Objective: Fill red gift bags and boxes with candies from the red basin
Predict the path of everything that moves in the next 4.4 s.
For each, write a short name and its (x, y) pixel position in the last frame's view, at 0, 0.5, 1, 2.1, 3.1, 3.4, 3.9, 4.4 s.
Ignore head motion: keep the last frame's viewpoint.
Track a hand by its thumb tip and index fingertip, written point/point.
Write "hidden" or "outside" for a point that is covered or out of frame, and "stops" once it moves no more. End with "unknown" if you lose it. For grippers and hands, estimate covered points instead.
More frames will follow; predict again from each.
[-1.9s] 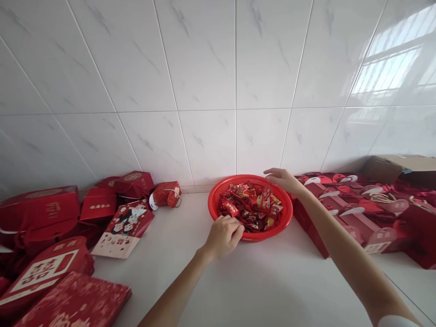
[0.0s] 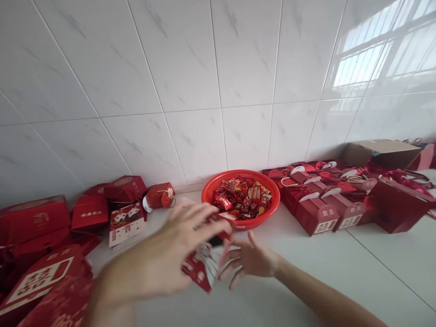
gift bag with cartoon wedding couple: (206, 253) (243, 265) (256, 302) (234, 266) stops
pale pink snack packet: (228, 215) (228, 215) (228, 215) (228, 215) (233, 190) (228, 181) (227, 179) (234, 181)
left hand: (185, 264)/(220, 230) (234, 281)/(259, 248) (236, 267)/(242, 261) (235, 215)/(227, 235) (234, 200)/(234, 194) (234, 188)/(230, 187) (232, 184)/(229, 187) (234, 187)/(231, 177)
right hand: (247, 232)/(221, 251) (258, 283)/(240, 244) (251, 274)/(230, 279) (248, 198)/(245, 195) (249, 190)/(251, 188) (251, 182)/(254, 181) (250, 181)/(251, 178) (242, 194)/(241, 191)

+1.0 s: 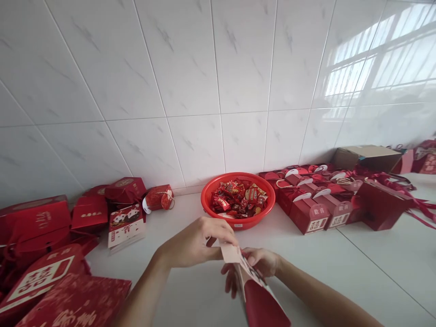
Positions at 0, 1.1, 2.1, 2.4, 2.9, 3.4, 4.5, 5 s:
gift bag with cartoon wedding couple: (253, 291) (232, 262) stops
pale pink snack packet: (225, 215) (225, 215) (231, 191) (227, 183) (226, 181) (233, 182) (232, 187) (233, 188)
left hand: (236, 255)/(240, 251) (234, 212)/(226, 231) (232, 201)/(232, 195) (232, 189)/(228, 188) (230, 185)/(228, 188) (233, 187)/(229, 179) (235, 189)/(238, 190) (238, 191)/(240, 191)
right hand: (249, 267)/(229, 273) (245, 198)/(243, 195) (246, 191)/(248, 190) (249, 183)/(252, 183) (247, 182)/(249, 180) (240, 194)/(239, 192) (244, 206)/(238, 195) (241, 197)/(238, 193)

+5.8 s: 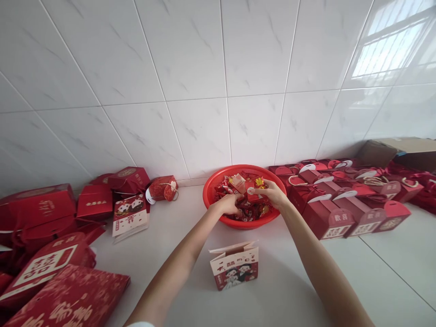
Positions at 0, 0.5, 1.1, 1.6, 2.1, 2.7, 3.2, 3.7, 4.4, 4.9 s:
handful of red wrapped candies: (254, 187) (256, 186) (254, 189) (256, 185) (256, 184) (258, 186) (254, 189) (254, 187) (260, 181) (260, 181)
left hand: (241, 217)/(245, 199) (246, 208)/(249, 200) (244, 184)/(241, 192) (240, 179)/(243, 191) (240, 184)/(242, 184) (249, 197)/(247, 181) (249, 189)/(244, 183) (246, 186)/(244, 179) (238, 208)/(247, 205) (236, 207)/(241, 208)
right hand: (249, 191)/(251, 184) (251, 189)/(253, 182) (250, 191)/(249, 185) (252, 188)/(249, 182) (251, 187)/(250, 183) (251, 189)/(252, 187) (247, 198)/(246, 189) (248, 193)/(247, 187) (256, 180)/(260, 178) (256, 180)/(259, 178)

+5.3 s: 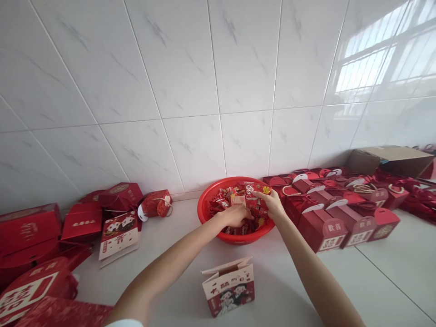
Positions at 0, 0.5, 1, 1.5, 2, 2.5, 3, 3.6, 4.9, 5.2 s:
gift bag with cartoon wedding couple: (229, 288) (229, 288) (229, 288) (229, 288) (229, 288) (229, 288) (230, 286) (231, 290) (242, 301) (242, 299)
handful of red wrapped candies: (255, 191) (256, 191) (254, 190) (248, 194) (240, 201) (250, 206) (260, 231) (233, 240) (256, 227) (258, 234)
left hand: (242, 220)/(254, 223) (242, 221)/(245, 219) (234, 208)/(233, 202) (226, 205)/(225, 199) (222, 206)/(220, 197) (218, 242)/(221, 235) (221, 267)/(228, 256) (223, 289)/(230, 253) outside/(249, 285) (234, 303)/(246, 280)
right hand: (251, 191)/(255, 189) (252, 191)/(255, 188) (250, 191)/(252, 189) (246, 195)/(246, 191) (237, 201)/(237, 196) (247, 207)/(245, 197) (253, 240)/(255, 230) (228, 250)/(224, 239) (254, 226)/(250, 210) (252, 240)/(250, 224)

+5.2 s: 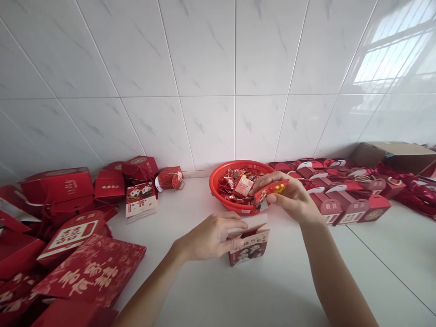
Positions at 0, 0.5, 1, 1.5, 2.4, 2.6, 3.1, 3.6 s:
gift bag with cartoon wedding couple: (248, 246) (253, 257) (242, 227) (237, 228) (236, 229) (235, 231) (234, 230) (234, 226)
handful of red wrapped candies: (270, 192) (269, 197) (258, 197) (240, 211) (238, 211) (234, 210) (245, 205) hidden
left hand: (244, 244)/(253, 231) (240, 260)/(261, 249) (231, 236)/(251, 214) (227, 226)/(238, 204) (228, 225)/(237, 204) (226, 225)/(234, 203) (225, 225)/(234, 202) (228, 224)/(232, 194)
right hand: (266, 195)/(263, 186) (268, 202)/(259, 192) (261, 203)/(262, 192) (240, 213)/(238, 209) (238, 217)/(235, 213) (234, 214)/(233, 210) (237, 208)/(236, 210) (244, 213)/(239, 197)

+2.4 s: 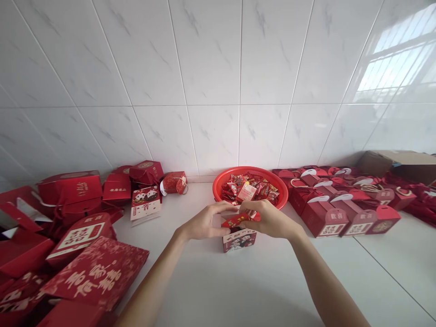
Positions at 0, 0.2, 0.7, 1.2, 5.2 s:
handful of red wrapped candies: (242, 218) (238, 216) (249, 212) hidden hidden
left hand: (231, 232)/(240, 210) (230, 231)/(238, 210) (228, 231)/(237, 209) (231, 231)/(235, 201) (144, 289)/(147, 251)
right hand: (242, 224)/(239, 220) (238, 221)/(236, 217) (241, 215)/(240, 217) (248, 220)/(243, 203) (280, 235)/(275, 231)

